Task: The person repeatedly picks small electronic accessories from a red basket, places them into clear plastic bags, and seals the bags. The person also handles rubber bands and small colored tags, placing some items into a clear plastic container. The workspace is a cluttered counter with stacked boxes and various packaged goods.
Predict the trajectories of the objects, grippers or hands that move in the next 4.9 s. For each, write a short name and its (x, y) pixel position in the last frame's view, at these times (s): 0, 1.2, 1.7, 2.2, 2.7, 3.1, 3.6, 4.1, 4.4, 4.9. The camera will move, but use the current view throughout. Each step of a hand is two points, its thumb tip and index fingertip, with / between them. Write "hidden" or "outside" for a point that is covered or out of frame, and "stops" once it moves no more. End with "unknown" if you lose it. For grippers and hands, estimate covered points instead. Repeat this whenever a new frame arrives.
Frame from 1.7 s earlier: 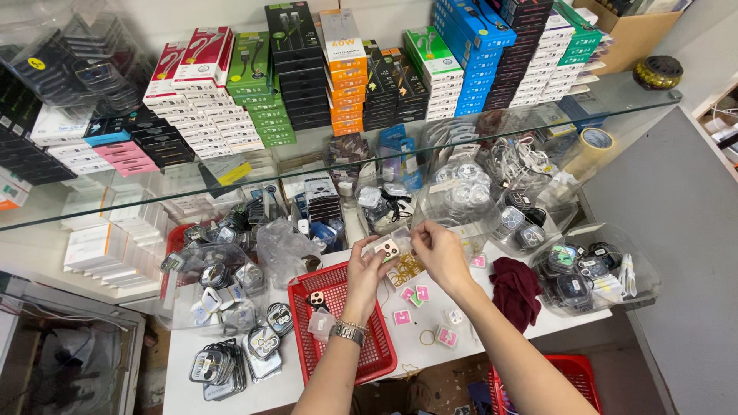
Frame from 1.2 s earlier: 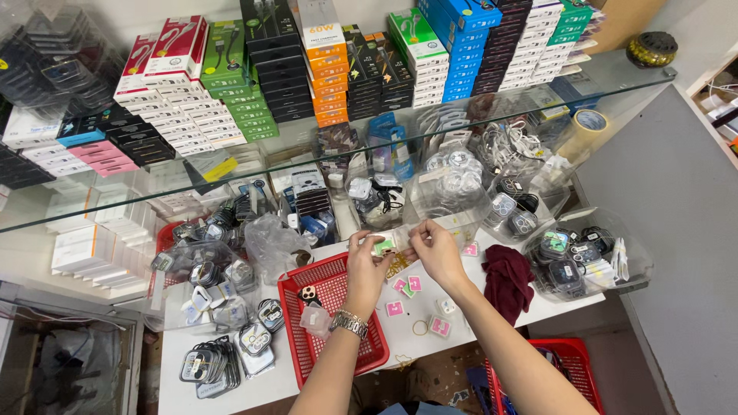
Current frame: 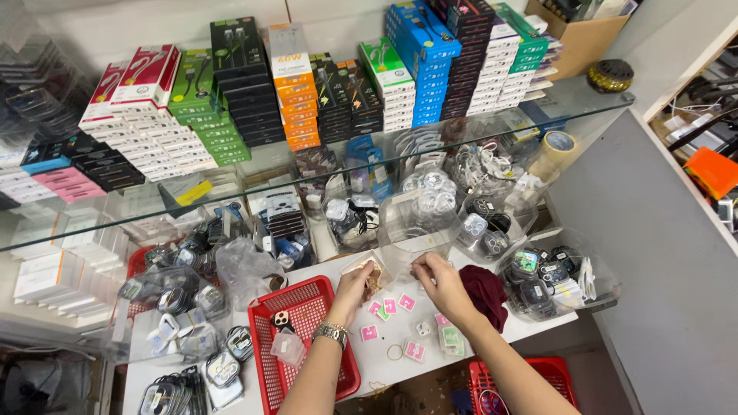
clear plastic case: (395, 263) (326, 282) (294, 278) hidden hidden hidden hidden hidden hidden hidden
clear plastic case: hidden hidden hidden hidden hidden hidden (428, 319) (402, 298) (373, 265) (328, 264)
left hand: (371, 265)/(378, 276) (313, 266)/(335, 267) (280, 268)/(298, 267) (235, 314)/(251, 309) (278, 299)/(294, 294) (278, 303)/(288, 299) (379, 291)/(388, 290) (393, 299)/(394, 294) (368, 266)/(366, 257) (318, 255)/(336, 252)
right hand: (415, 270)/(416, 268) (326, 307)/(312, 258) (301, 277)/(293, 265) (292, 325)/(290, 315) (288, 312)/(284, 301) (300, 306)/(304, 294) (432, 325)/(424, 306) (413, 302)/(411, 292) (381, 269)/(378, 254) (341, 273)/(336, 261)

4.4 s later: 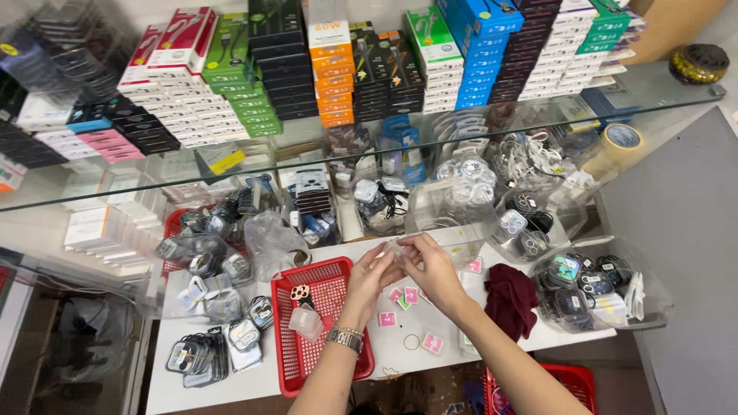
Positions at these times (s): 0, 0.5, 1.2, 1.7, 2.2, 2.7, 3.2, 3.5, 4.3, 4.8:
clear plastic case: (394, 255) (348, 250) (344, 242) (348, 246) (352, 254) (271, 272) (281, 276) (312, 267) (304, 275) hidden
silver camera lens protector: hidden hidden hidden hidden (343, 265) (316, 288) hidden hidden hidden hidden
left hand: (389, 255)/(388, 245) (339, 239)/(357, 238) (332, 235)/(342, 235) (333, 242)/(347, 244) (336, 255)/(351, 261) (256, 281)/(273, 277) (269, 274)/(286, 272) (307, 265)/(317, 259) (303, 276)/(305, 272) (325, 279)/(323, 277)
right hand: (402, 260)/(400, 245) (360, 262)/(356, 249) (348, 251)/(354, 247) (359, 248)/(351, 239) (343, 273)/(345, 259) (323, 282)/(320, 278) (287, 294)/(279, 258) (314, 262)/(315, 251) (314, 274)/(314, 262) (341, 287)/(343, 280)

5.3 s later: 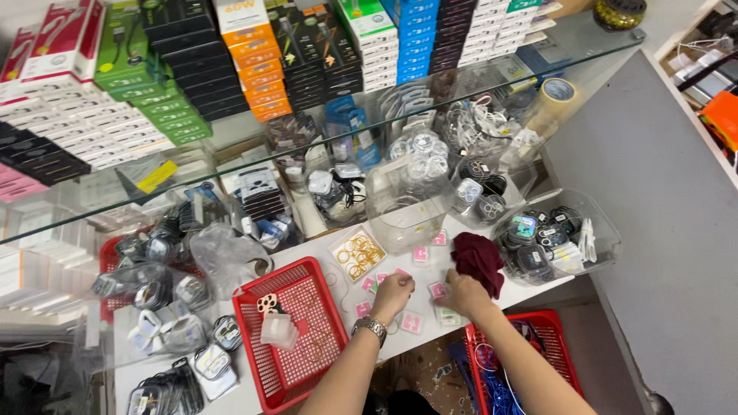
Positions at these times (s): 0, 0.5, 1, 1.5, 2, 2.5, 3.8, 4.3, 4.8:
clear plastic case: (446, 315) (446, 315) (444, 292) (367, 254) (276, 261) (331, 251) (300, 274) (324, 280) (328, 297)
gold camera lens protector: hidden (454, 315) (444, 292) (367, 247) (272, 257) (329, 249) (302, 278) (326, 288) (387, 282)
green wipe packet: hidden hidden hidden (371, 260) (280, 265) (337, 251) (294, 272) (324, 284) (378, 289)
left hand: (413, 282)/(412, 283) (424, 337)/(428, 312) (414, 283)/(404, 271) (339, 272)/(353, 252) (276, 263)/(279, 258) (329, 256)/(331, 259) (284, 256)/(309, 248) (315, 261)/(335, 262) (335, 285)/(332, 280)
right hand: (437, 300)/(451, 277) (438, 295)/(449, 263) (445, 303)/(448, 273) (378, 252)/(370, 238) (299, 262)/(297, 254) (352, 250)/(354, 248) (315, 290)/(310, 274) (331, 294)/(330, 273) (384, 284)/(384, 275)

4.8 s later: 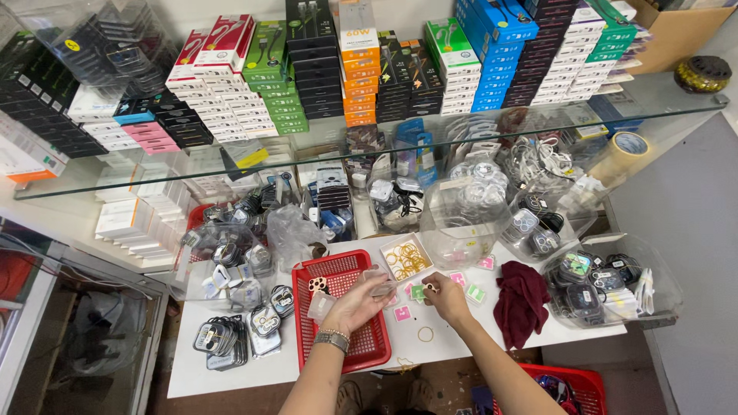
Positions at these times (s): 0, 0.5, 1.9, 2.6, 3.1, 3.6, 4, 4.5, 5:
clear plastic case: (376, 284) (358, 286) hidden hidden hidden hidden hidden hidden hidden
clear plastic case: (476, 294) (476, 294) (476, 294) (476, 294) (472, 292) (443, 264) (409, 253) (404, 244) (409, 233)
gold camera lens protector: (428, 288) hidden (315, 282) hidden hidden hidden hidden hidden hidden
green wipe packet: (419, 293) (407, 283) (413, 294) stops
green wipe packet: (476, 294) (476, 294) (476, 294) (476, 294) (472, 292) (443, 263) (408, 251) (404, 244) (409, 237)
left hand: (383, 275)/(380, 271) (341, 262)/(369, 280) (305, 290)/(304, 283) (366, 266)/(366, 267) (438, 296)/(439, 293) (427, 258)/(439, 259) (397, 246)/(408, 246) (391, 231)/(408, 241) (392, 227)/(412, 231)
right hand: (425, 290)/(426, 282) (415, 281)/(412, 276) (334, 293)/(341, 296) (395, 259)/(396, 258) (468, 305)/(479, 282) (449, 278)/(448, 246) (423, 262)/(414, 243) (414, 240)/(408, 233) (408, 247)/(408, 229)

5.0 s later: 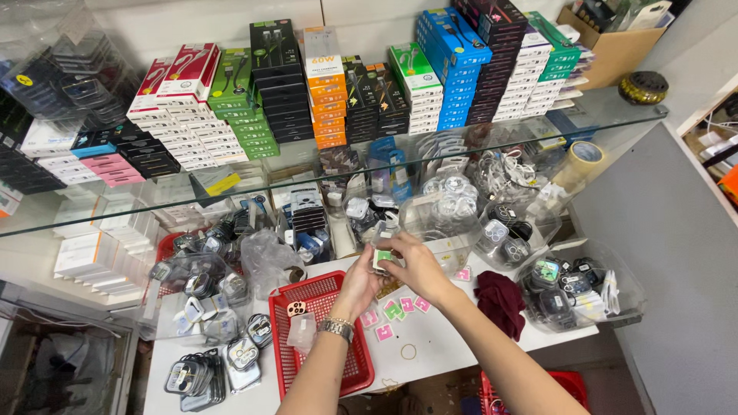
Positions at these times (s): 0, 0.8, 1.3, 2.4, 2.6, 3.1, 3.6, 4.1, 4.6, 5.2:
clear plastic case: (384, 251) (369, 277) (368, 275) (368, 254) (366, 251) (356, 257) (339, 264) (323, 266) (328, 264) hidden
gold camera lens protector: hidden (369, 281) (367, 281) (371, 260) (363, 260) (343, 270) (302, 294) hidden hidden hidden
green wipe packet: (384, 256) (421, 303) stops
left hand: (367, 246)/(387, 249) (353, 255)/(378, 271) (350, 256)/(379, 269) (358, 259)/(356, 252) (370, 270)/(359, 251) (349, 273)/(347, 259) (306, 301)/(300, 287) (318, 269)/(324, 262) (325, 266)/(330, 260) (302, 284)/(304, 267)
right hand: (383, 266)/(381, 248) (416, 285)/(416, 274) (394, 259)/(394, 265) (384, 260)/(378, 258) (377, 262)/(373, 260) (366, 262)/(360, 262) (353, 265)/(346, 266) (341, 266)/(337, 262) (343, 260)/(343, 259) (318, 277)/(314, 276)

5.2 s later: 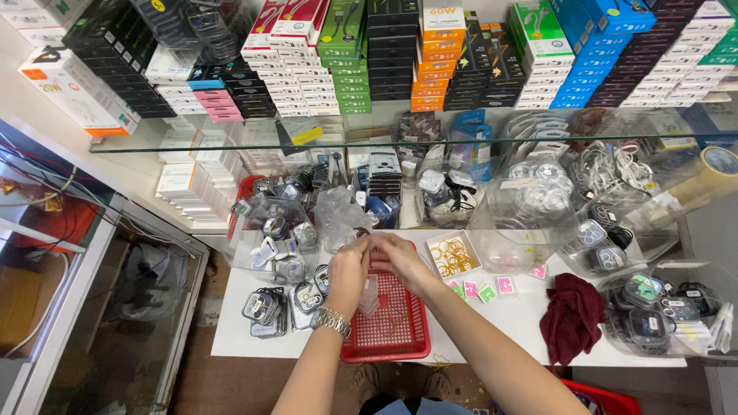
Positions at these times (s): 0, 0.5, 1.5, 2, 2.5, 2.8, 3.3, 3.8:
clear plastic case: hidden hidden (441, 270) (437, 234) (440, 233) (440, 236) (437, 233) (384, 252)
black camera lens protector: hidden hidden hidden hidden (438, 237) (438, 237) (437, 238) (402, 238)
green wipe packet: hidden hidden hidden hidden (443, 228) (441, 227) (438, 224) (395, 224)
left hand: (367, 246)/(372, 230) (352, 286)/(359, 280) (410, 257)/(418, 260) (428, 236)/(432, 225) (429, 233)/(430, 224) (433, 223)/(439, 218) (423, 235)/(427, 219) (388, 227)/(390, 226)
right hand: (380, 242)/(375, 240) (365, 280)/(365, 270) (435, 280)/(443, 258) (444, 255)/(446, 232) (456, 227)/(455, 228) (450, 228)/(449, 224) (451, 234)/(449, 222) (403, 241)/(409, 230)

